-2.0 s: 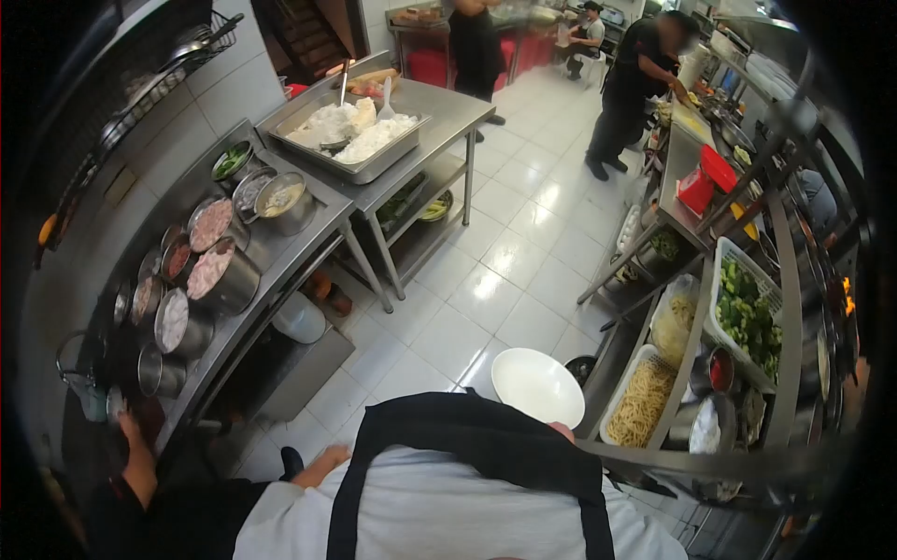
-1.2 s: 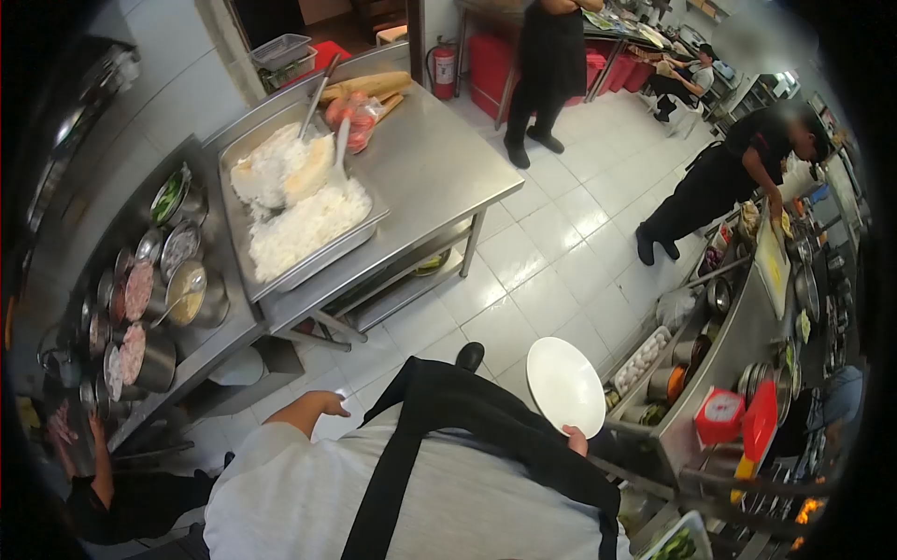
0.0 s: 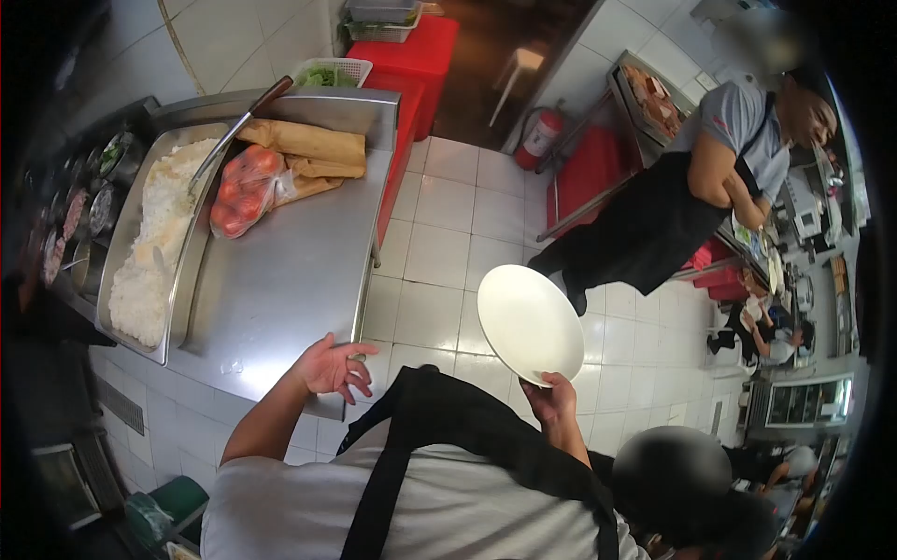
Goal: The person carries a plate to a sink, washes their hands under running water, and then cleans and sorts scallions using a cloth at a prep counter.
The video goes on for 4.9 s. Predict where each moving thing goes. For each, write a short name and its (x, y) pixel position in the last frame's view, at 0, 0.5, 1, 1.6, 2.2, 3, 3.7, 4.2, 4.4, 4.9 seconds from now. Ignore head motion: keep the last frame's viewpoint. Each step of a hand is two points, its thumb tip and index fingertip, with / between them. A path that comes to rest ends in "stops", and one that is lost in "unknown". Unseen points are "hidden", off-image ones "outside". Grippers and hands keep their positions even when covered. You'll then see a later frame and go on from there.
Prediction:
white oval plate: (530, 325) (558, 220) (532, 103) (517, 41) (511, 4) (541, 17) (597, 11) (653, 34) (667, 43) (693, 55)
left hand: (332, 329)/(380, 352) (454, 177)/(447, 180) (394, 236)/(386, 242) (419, 71)/(416, 77) (443, 11)/(437, 10) outside outside (609, 11)/(614, 19) (640, 34)/(644, 41) (675, 43)/(677, 47)
right hand: (545, 375)/(542, 361) (583, 254)/(576, 252) (557, 116)/(551, 120) (534, 49)/(528, 52) (516, 8)/(516, 12) (541, 17)/(543, 22) (592, 11)/(593, 13) (646, 32)/(648, 37) (660, 41)/(663, 46) (690, 57)/(690, 59)

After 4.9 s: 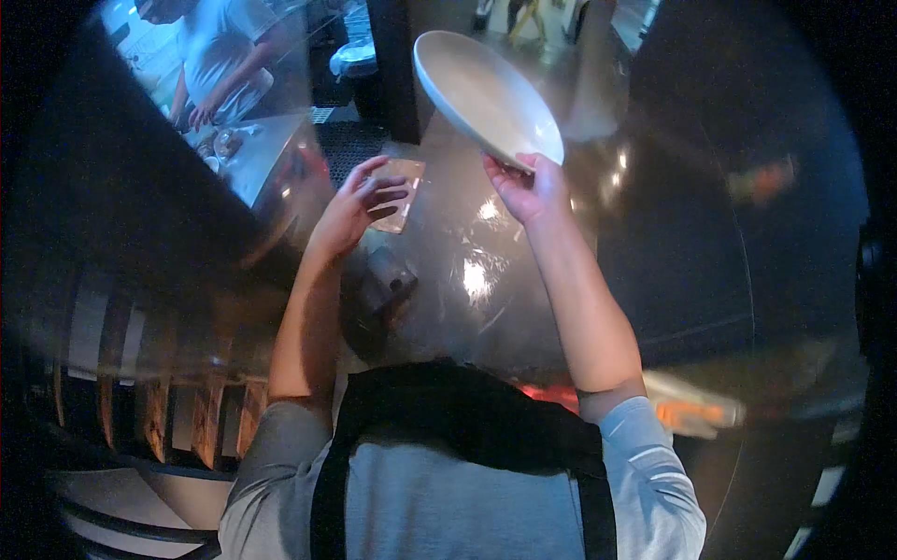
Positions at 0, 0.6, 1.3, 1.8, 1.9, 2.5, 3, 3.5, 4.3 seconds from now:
white oval plate: (488, 101) (541, 35) (397, 57) (346, 44) (334, 40) (282, 30) (281, 20) (236, 43) (232, 48)
left hand: (375, 174)/(387, 160) (263, 101)/(247, 105) (245, 53)/(232, 62) (316, 6)/(310, 1) outside (270, 35)/(268, 43) (270, 22)/(272, 25) (234, 42)/(233, 46) (228, 43)/(224, 44)
right hand: (519, 154)/(509, 148) (554, 53)/(554, 49) (416, 54)/(415, 59) (360, 35)/(359, 36) (345, 31)/(344, 31) (292, 22)/(292, 24) (293, 5)/(291, 11) outside (239, 24)/(241, 24)

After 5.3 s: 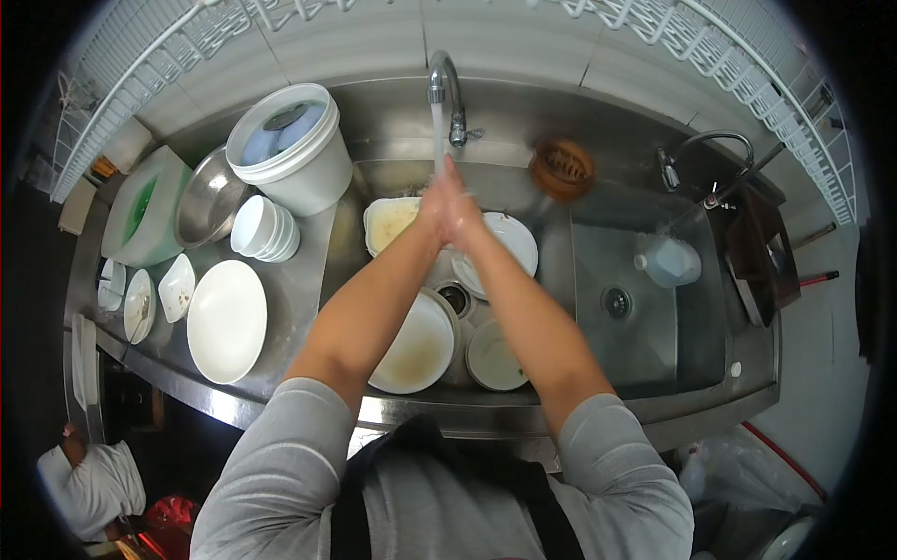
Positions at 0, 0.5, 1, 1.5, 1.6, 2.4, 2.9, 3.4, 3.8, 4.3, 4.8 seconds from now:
chrome faucet handle: (467, 134) (463, 132) (435, 142) (435, 142) (435, 142) hidden hidden hidden hidden hidden hidden
left hand: (443, 165)/(463, 176) (408, 262)/(411, 262) (334, 409)/(336, 390) outside outside outside outside outside outside outside outside
right hand: (452, 165)/(434, 177) (467, 123)/(467, 118) (440, 272)/(452, 275) (318, 344)/(337, 347) (235, 419)/(249, 415) (206, 551)/(207, 551) (201, 554)/(205, 556) (183, 543)/(186, 535) outside outside (140, 552)/(140, 549)

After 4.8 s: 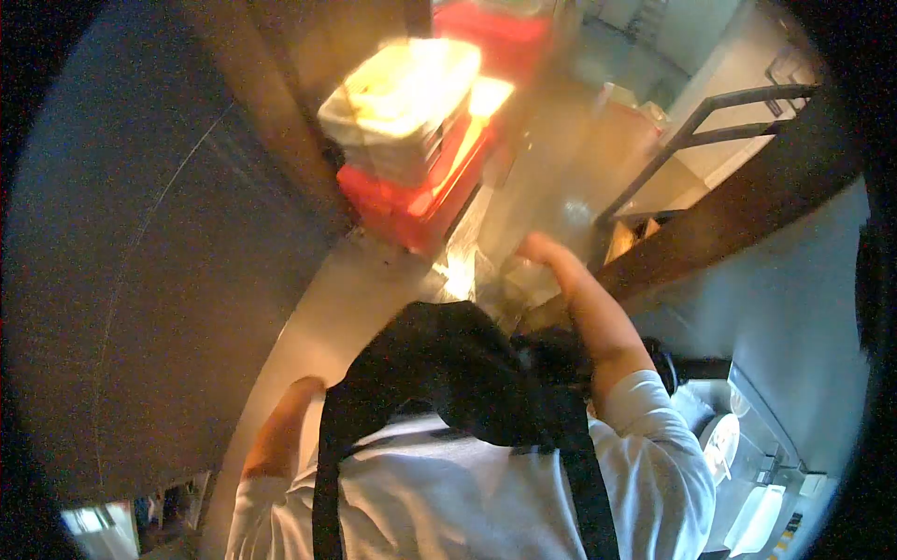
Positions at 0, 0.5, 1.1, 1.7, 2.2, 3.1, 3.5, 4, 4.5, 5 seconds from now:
left hand: (333, 364)/(325, 353) (553, 79)/(576, 71) outside outside outside outside (423, 2)/(421, 7) outside outside outside
right hand: (511, 262)/(518, 264) (590, 108)/(579, 119) (690, 71)/(675, 71) (649, 138)/(646, 141) (602, 60)/(601, 62) outside outside outside outside (288, 4)/(287, 7)

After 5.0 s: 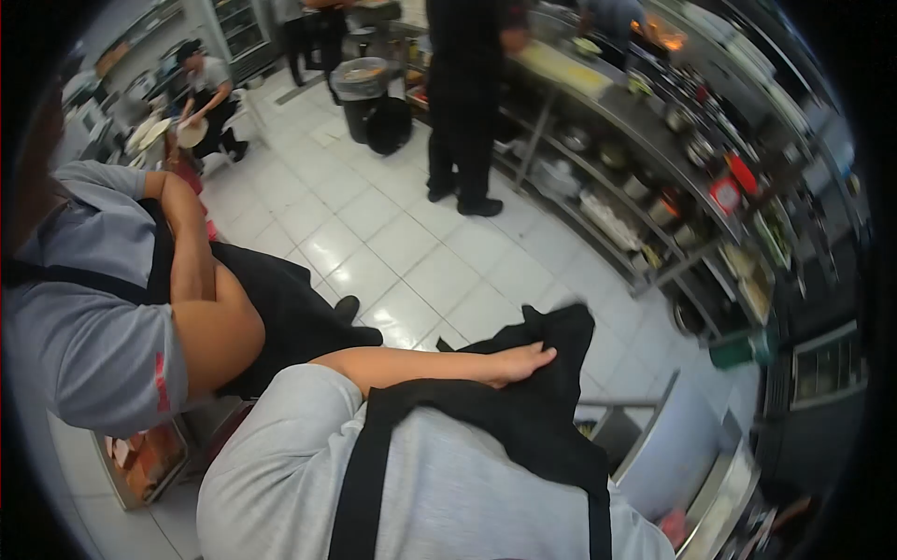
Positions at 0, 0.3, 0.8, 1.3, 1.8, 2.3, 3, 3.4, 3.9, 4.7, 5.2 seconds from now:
blue cloth: hidden hidden hidden (143, 178) (143, 178) (143, 178) (143, 178) (139, 179) (121, 158) (130, 170) (128, 168)
single scallion stalk: hidden hidden hidden hidden hidden hidden hidden hidden (111, 188) (130, 168) (129, 166)
left hand: (558, 348)/(551, 346) (551, 249)/(522, 246) (389, 130)/(396, 143) (319, 125)/(307, 134) (218, 205)/(213, 213) (142, 189)/(137, 200) (130, 200)/(130, 202) (128, 216)/(127, 217) (113, 187)/(114, 188) (131, 167)/(133, 166) (130, 165)/(132, 166)
right hand: (515, 354)/(509, 347) (519, 280)/(513, 278) (421, 180)/(417, 183) (392, 140)/(390, 143) (328, 121)/(328, 124) (283, 133)/(285, 135) (151, 152)/(146, 155) (143, 167)/(141, 168) (122, 147)/(119, 154) (123, 164)/(122, 168) (123, 163)/(121, 166)

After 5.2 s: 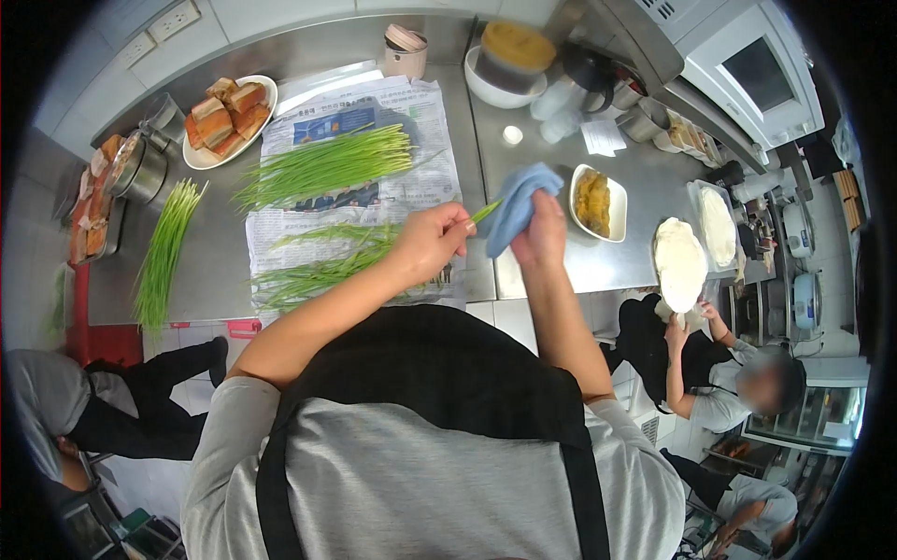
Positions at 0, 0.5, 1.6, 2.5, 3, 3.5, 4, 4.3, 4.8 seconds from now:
blue cloth: (520, 203) (475, 215) (433, 213) (421, 229) (434, 213) (424, 219) (435, 245) (457, 233) (451, 223)
single scallion stalk: (471, 220) (457, 202) (408, 178) (395, 209) (408, 203) (413, 179) (391, 159) (123, 159) (162, 226)
left hand: (469, 225)/(467, 232) (457, 218)/(454, 221) (404, 151)/(403, 151) (387, 150)/(387, 153) (423, 156)/(409, 161) (417, 169)/(408, 170) (344, 109)/(342, 115) (107, 137)/(115, 137) (158, 205)/(145, 191)
right hand: (529, 191)/(525, 178) (485, 201)/(477, 186) (423, 208)/(416, 192) (433, 194)/(415, 192) (431, 194)/(420, 187) (425, 197)/(415, 187) (440, 223)/(427, 211) (480, 210)/(459, 184) (512, 199)/(466, 181)

